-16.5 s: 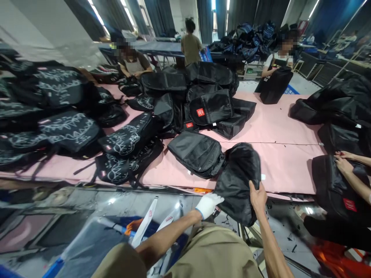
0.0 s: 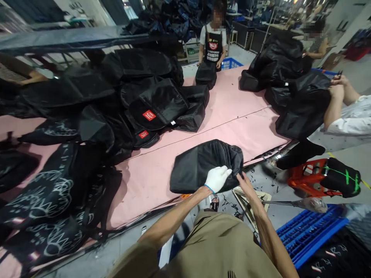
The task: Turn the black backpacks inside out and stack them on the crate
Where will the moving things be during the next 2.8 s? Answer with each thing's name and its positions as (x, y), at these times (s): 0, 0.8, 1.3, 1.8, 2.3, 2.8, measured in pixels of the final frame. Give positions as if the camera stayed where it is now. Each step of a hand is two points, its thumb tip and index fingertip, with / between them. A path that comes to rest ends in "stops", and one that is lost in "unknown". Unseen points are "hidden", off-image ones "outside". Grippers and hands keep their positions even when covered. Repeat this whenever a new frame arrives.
black backpack with white print: (206, 166) (227, 165) (222, 171) (258, 200) (304, 205) (301, 199)
right hand: (239, 172)/(237, 172) (249, 149)/(252, 147) (223, 163)/(224, 147) (292, 208)/(288, 201) (353, 222)/(341, 222) (317, 180)/(314, 192)

